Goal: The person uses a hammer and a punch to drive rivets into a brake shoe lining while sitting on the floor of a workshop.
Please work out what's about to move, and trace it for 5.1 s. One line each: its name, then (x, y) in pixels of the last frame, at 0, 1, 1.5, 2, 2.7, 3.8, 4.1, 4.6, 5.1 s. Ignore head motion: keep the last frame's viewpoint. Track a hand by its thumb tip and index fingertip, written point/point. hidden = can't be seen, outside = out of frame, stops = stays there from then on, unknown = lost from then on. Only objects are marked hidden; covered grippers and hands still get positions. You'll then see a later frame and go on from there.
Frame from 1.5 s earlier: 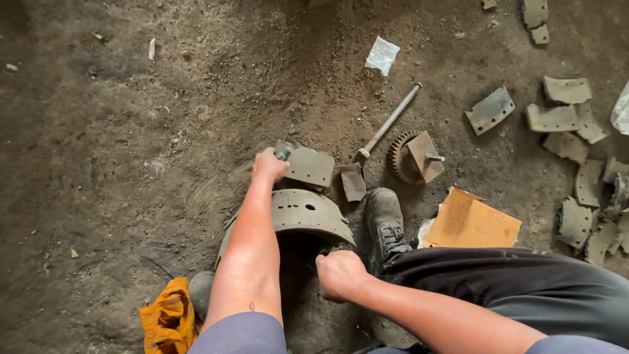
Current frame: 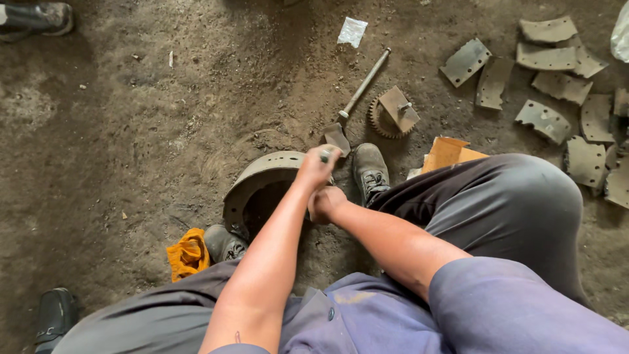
curved metal brake shoe: (270, 172) (276, 173) (248, 191) (249, 189) (249, 189) (249, 189) (254, 178) (263, 172) (223, 128)
green-handled screwdriver: (324, 157) (244, 171) (255, 181) (291, 192) (290, 196) (304, 199) (303, 206) (294, 224) (292, 215)
wooden-handled hammer: hidden (310, 220) (307, 221) (307, 220) (304, 219) (296, 224) (295, 219) (297, 212) (305, 202)
left hand: (339, 151)/(339, 151) (260, 160)/(264, 165) (266, 169)/(266, 173) (297, 187)/(293, 187) (301, 199)/(294, 200) (297, 201)/(298, 197) (250, 176)/(259, 184) (260, 162)/(263, 165) (231, 141)/(234, 146)
right hand: (317, 212)/(317, 213) (314, 211)/(317, 208) (312, 217)/(320, 208) (309, 216)/(321, 207) (301, 219)/(308, 207) (300, 213)/(300, 215) (302, 220)/(303, 219) (301, 228)/(310, 227) (302, 226)/(311, 223)

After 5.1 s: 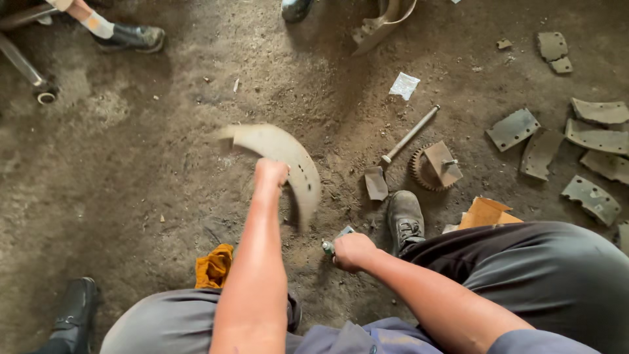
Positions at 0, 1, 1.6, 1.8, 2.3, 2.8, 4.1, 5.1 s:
curved metal brake shoe: (283, 154) (301, 169) stops
green-handled screwdriver: (329, 248) (324, 234) (337, 235) (323, 223) (324, 205) (337, 224) (344, 225) (339, 228)
wooden-handled hammer: (344, 237) (335, 250) (342, 245) (349, 237) (342, 246) (340, 244) (342, 243) (337, 246)
left hand: (286, 167)/(287, 172) (321, 190)/(312, 188) (338, 233)/(337, 234) (328, 215)/(321, 215) (331, 206)/(326, 198) (337, 236)/(343, 227) (338, 235)/(336, 228) (334, 236)/(333, 223)
right hand: (339, 261)/(348, 259) (336, 251)/(342, 250) (345, 248)/(353, 245) (363, 250)/(359, 246) (344, 239)/(348, 222) (333, 237)/(341, 232) (343, 233)/(347, 226) (344, 232)/(339, 226)

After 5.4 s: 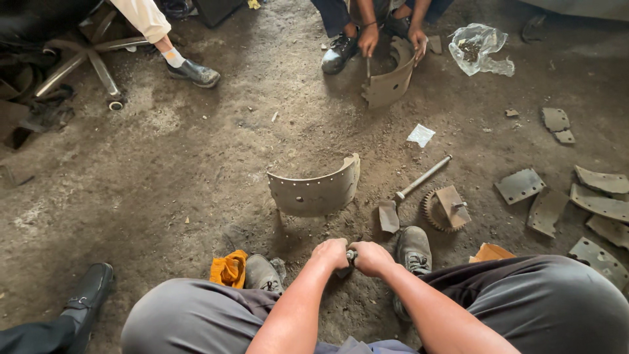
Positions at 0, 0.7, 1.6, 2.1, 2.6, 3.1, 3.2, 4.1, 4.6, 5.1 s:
green-handled screwdriver: (351, 256) (349, 253) (354, 244) (356, 241) (359, 242) (355, 242) (355, 245) (405, 200) (424, 197) (413, 204)
wooden-handled hammer: (346, 269) (345, 269) (350, 269) (357, 265) (356, 267) (356, 267) (355, 267) (350, 259) (352, 257) (350, 249)
left hand: (342, 263)/(343, 252) (344, 258)/(343, 249) (356, 255)/(357, 234) (351, 249)/(359, 231) (360, 255)/(362, 242) (352, 257)/(355, 241) (354, 258)/(356, 241) (351, 260)/(347, 253) (355, 255)/(346, 248) (351, 248)/(347, 246)
right hand: (353, 258)/(348, 250) (353, 256)/(352, 254) (354, 247)/(350, 239) (357, 242)/(356, 237) (359, 241)/(358, 248) (352, 235)/(351, 247) (351, 236)/(351, 248) (397, 210)/(395, 212) (412, 222)/(418, 223) (396, 204)/(401, 199)

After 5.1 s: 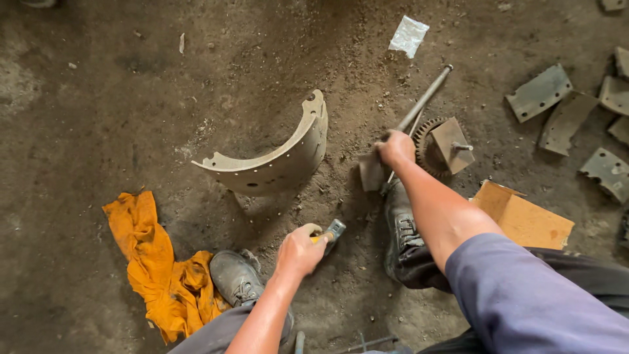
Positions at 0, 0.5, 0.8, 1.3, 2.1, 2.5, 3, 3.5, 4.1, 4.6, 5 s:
wooden-handled hammer: (324, 236) (332, 242) (329, 243) (333, 258) (342, 238) (342, 240) (343, 244) (345, 250) (330, 230) (181, 74) (325, 200)
long steel bolt punch: (420, 104) (393, 147) (321, 241) (328, 239) (259, 212) (266, 246) (273, 235) (274, 237) (272, 238) (271, 239) (264, 246)
left hand: (326, 238)/(320, 230) (341, 242)/(320, 214) (338, 236)/(315, 205) (335, 234)/(324, 224) (277, 209)/(275, 217) (274, 234)/(271, 244) (282, 222)/(285, 234) (281, 223)/(280, 232) (283, 222)/(280, 229) (283, 227)/(280, 233) (278, 238)/(275, 240)
right hand: (376, 147)/(381, 137) (387, 154)/(390, 146) (334, 242)/(333, 225) (324, 225)/(325, 243) (337, 250)/(344, 240) (342, 251)/(344, 245) (346, 257)/(352, 249) (349, 260)/(348, 254) (338, 246)/(345, 244) (165, 101)/(161, 96) (329, 220)/(336, 218)

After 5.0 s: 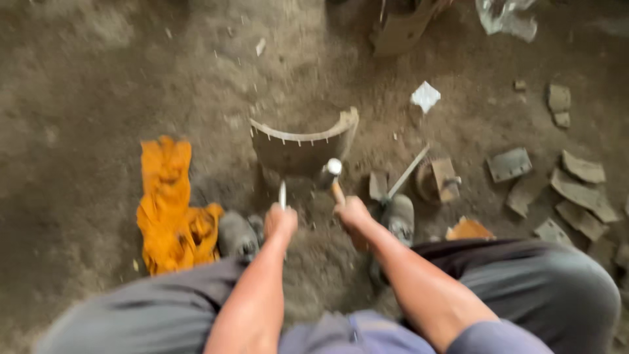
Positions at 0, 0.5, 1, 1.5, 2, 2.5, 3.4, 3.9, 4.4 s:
wooden-handled hammer: (337, 189) (343, 192) (371, 77) (348, 178) (361, 95) (365, 189) (355, 171) (431, 37) (364, 150)
long steel bolt punch: (282, 204) (295, 194) (294, 195) (294, 195) (295, 194) (292, 204) (314, 199) (315, 202) (301, 200)
left hand: (289, 208)/(284, 211) (301, 192)/(295, 200) (301, 197)/(294, 203) (301, 197)/(295, 203) (301, 197)/(295, 203) (298, 204)/(292, 212) (321, 193)/(317, 203) (322, 198)/(316, 205) (307, 199)/(302, 206)
right hand: (336, 205)/(341, 208) (341, 211)/(347, 216) (347, 117)/(350, 119) (342, 199)/(346, 203) (328, 124)/(335, 122) (360, 210)/(366, 217) (350, 193)/(357, 196) (374, 96)/(372, 93) (362, 182)/(363, 181)

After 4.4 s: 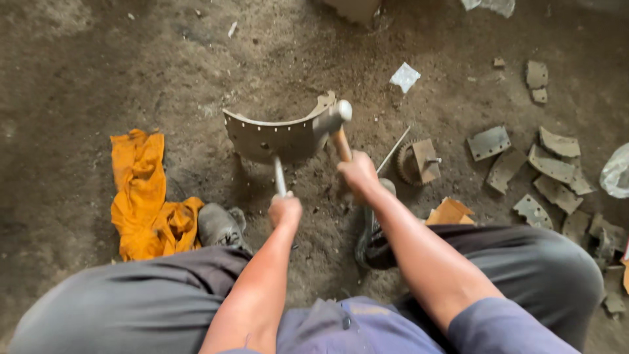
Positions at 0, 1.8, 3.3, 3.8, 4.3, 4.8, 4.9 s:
wooden-handled hammer: (340, 138) (318, 146) (339, 161) (327, 115) (318, 183) (319, 189) (318, 189)
long steel bolt punch: (282, 195) (295, 196) (294, 199) (292, 199) (281, 214) (212, 183) (205, 178)
left hand: (289, 193)/(284, 201) (302, 195)/(297, 201) (300, 195)/(296, 206) (297, 194)/(297, 207) (286, 215)/(287, 218) (215, 187)/(204, 193) (209, 183)/(196, 187)
right hand: (341, 170)/(342, 170) (321, 162)/(322, 156) (343, 189)/(347, 187) (315, 138)/(318, 135) (333, 203)/(333, 207) (327, 207)/(330, 209) (326, 207)/(329, 209)

